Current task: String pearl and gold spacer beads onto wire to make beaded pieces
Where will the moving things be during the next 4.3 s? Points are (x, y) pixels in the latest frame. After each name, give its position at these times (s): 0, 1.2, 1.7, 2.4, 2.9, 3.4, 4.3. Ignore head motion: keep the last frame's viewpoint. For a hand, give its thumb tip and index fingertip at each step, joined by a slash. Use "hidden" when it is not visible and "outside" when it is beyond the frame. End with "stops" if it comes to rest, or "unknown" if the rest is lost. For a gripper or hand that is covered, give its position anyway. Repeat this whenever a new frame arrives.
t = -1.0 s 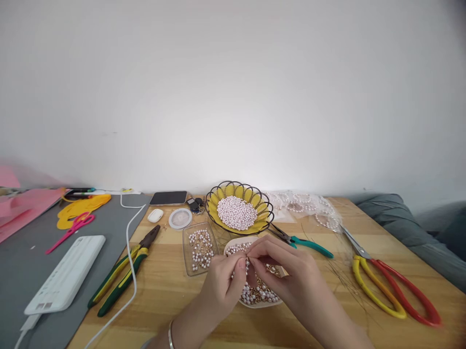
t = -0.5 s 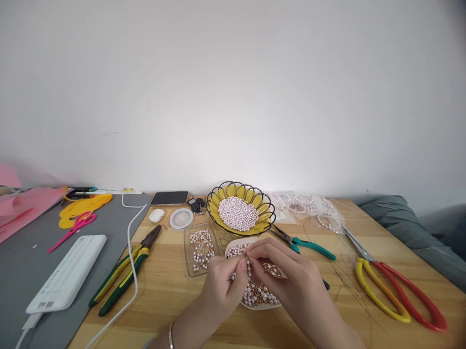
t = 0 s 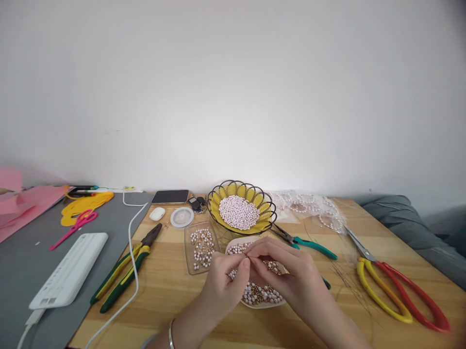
thin wire with small beads: (245, 255) (247, 250) (248, 253) (254, 257) (255, 261) stops
left hand: (249, 257)/(241, 284) (248, 255)/(259, 266) (246, 253)/(249, 274) (253, 259)/(256, 281) (252, 259)/(264, 274) (257, 265)/(259, 290) (255, 263)/(261, 282)
right hand: (254, 256)/(250, 265) (255, 253)/(249, 258) (258, 254)/(253, 264) (261, 259)/(260, 272) (264, 264)/(263, 277) (261, 264)/(264, 274) (260, 261)/(263, 272)

